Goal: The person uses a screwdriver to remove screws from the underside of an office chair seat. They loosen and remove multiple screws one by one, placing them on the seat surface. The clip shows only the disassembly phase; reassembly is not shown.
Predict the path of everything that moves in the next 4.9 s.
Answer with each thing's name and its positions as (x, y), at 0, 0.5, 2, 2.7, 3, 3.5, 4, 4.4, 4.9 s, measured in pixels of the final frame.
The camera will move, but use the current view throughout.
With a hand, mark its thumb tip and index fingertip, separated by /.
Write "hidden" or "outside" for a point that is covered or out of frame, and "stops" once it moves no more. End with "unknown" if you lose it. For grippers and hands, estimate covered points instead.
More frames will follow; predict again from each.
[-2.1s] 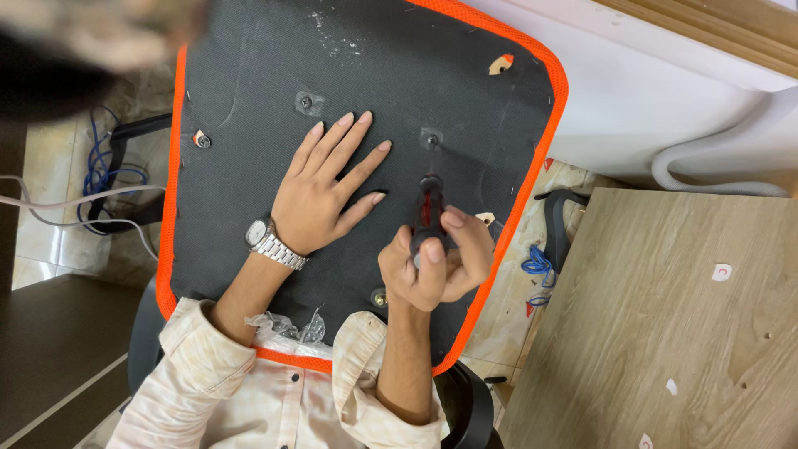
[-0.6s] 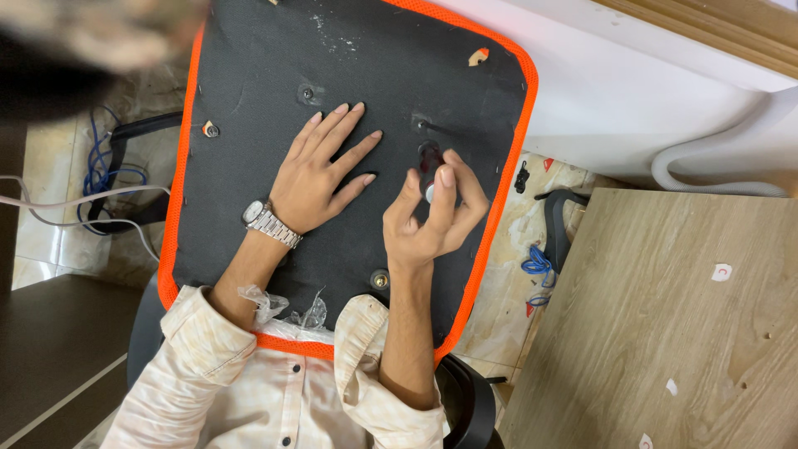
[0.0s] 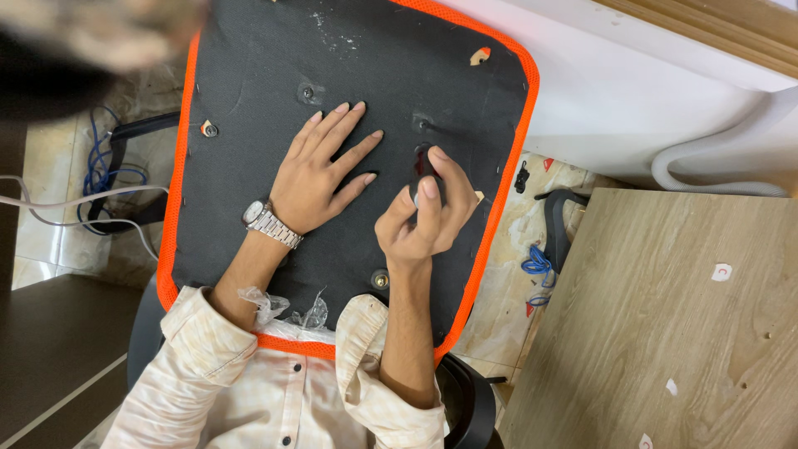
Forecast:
black and red screwdriver: (424, 168) (431, 163) (438, 170) (444, 162) (440, 164) stops
right hand: (410, 189)/(427, 178) (422, 180)/(453, 172) (422, 180)/(458, 184) (441, 187)/(469, 171) (432, 175)/(460, 169) (422, 180)/(449, 169) (425, 180)/(450, 172) (434, 185)/(460, 172) (430, 185)/(443, 167)

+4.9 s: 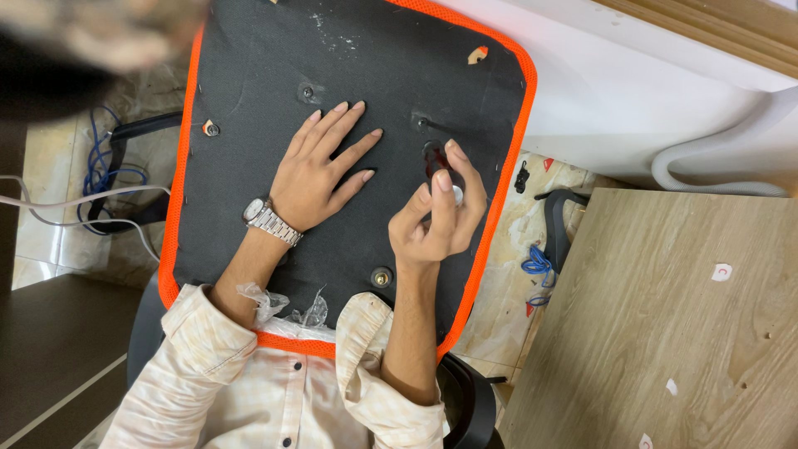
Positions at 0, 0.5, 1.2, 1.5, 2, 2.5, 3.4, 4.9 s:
right hand: (431, 184)/(444, 167) (428, 185)/(454, 172) (415, 178)/(426, 165) (415, 169)/(429, 165) (429, 179)/(447, 169) (427, 189)/(462, 176) (428, 173)/(455, 167) (416, 191)/(438, 175)

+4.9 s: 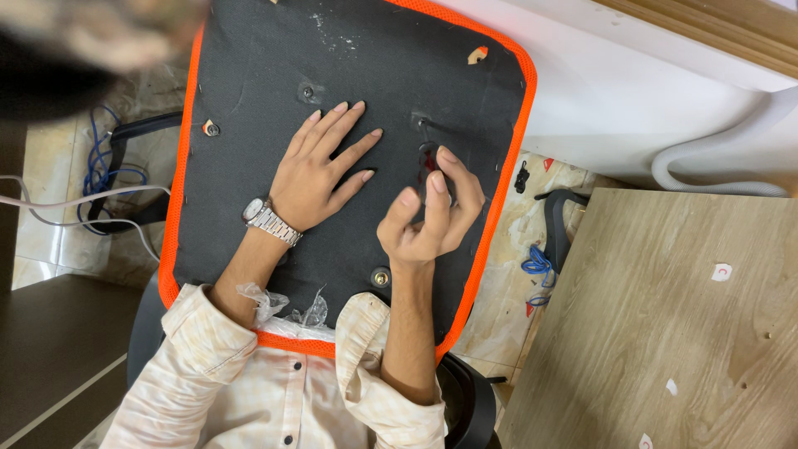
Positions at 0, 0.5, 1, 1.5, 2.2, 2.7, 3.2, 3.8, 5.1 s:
black and red screwdriver: (429, 163) (439, 169) (449, 170) (444, 169) (455, 166) (442, 163) (436, 166) (447, 158) (442, 168)
right hand: (415, 191)/(437, 175) (427, 190)/(467, 175) (444, 188)/(477, 173) (438, 181)/(472, 171) (447, 189)/(489, 174) (432, 186)/(458, 169) (429, 185)/(453, 171) (443, 181)/(474, 153) (423, 180)/(452, 180)

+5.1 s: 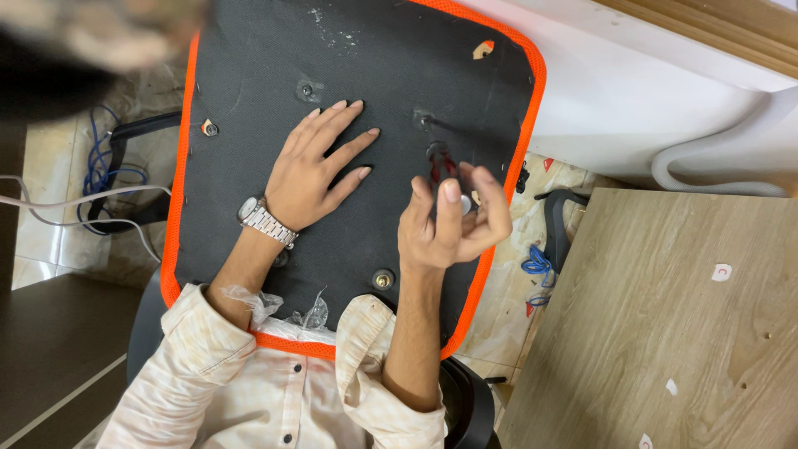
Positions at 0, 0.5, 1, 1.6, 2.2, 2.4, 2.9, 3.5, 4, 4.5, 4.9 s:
black and red screwdriver: (443, 167) (442, 175) (442, 176) (456, 179) (472, 180) (476, 185) (455, 174) (443, 167) (451, 167) (445, 171) (426, 157)
right hand: (423, 179)/(453, 179) (425, 186)/(462, 188) (432, 197)/(463, 186) (439, 202)/(493, 195) (471, 198)/(517, 192) (473, 212)/(516, 202) (446, 201)/(488, 188) (439, 182)/(470, 167) (445, 193)/(479, 173) (430, 184)/(467, 174) (402, 176)/(423, 164)

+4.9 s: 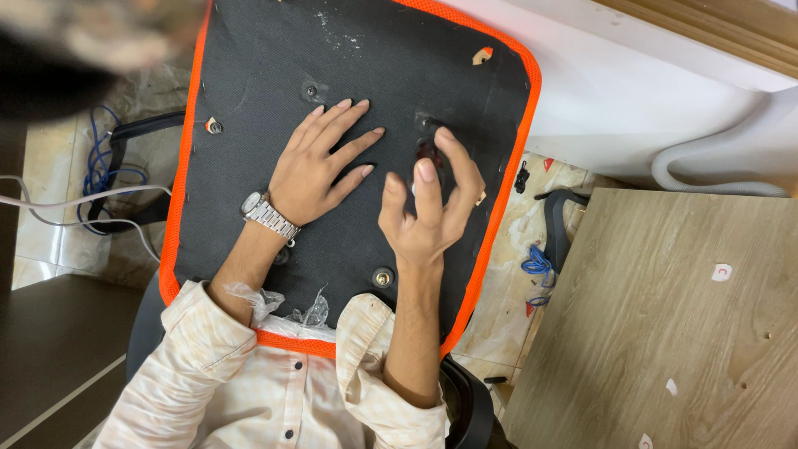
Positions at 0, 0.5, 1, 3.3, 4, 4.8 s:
black and red screwdriver: (428, 155) (446, 158) (437, 138) (453, 156) stops
right hand: (403, 173)/(424, 161) (430, 153)/(467, 151) (426, 138)/(452, 130) (454, 174)/(480, 154) (446, 164)/(477, 152) (445, 176)/(472, 161)

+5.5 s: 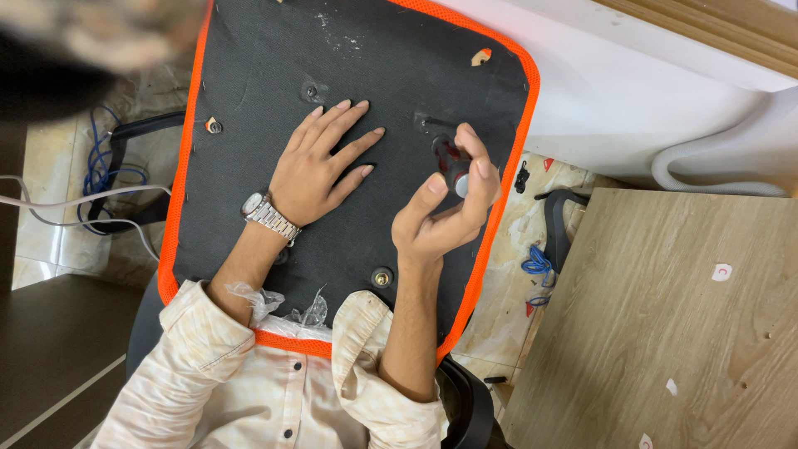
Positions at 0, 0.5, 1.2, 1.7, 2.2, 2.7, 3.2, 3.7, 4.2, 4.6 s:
black and red screwdriver: (451, 160) (448, 157) (451, 158) (445, 157) (449, 158) (443, 161) (441, 164) (436, 158) (436, 166) (445, 159)
right hand: (439, 178)/(477, 161) (438, 176)/(473, 160) (444, 176)/(473, 161) (440, 175)/(468, 160) (443, 179)/(472, 160) (431, 172)/(464, 160) (434, 175)/(470, 163) (428, 174)/(449, 161) (428, 185)/(456, 164) (438, 178)/(470, 165)

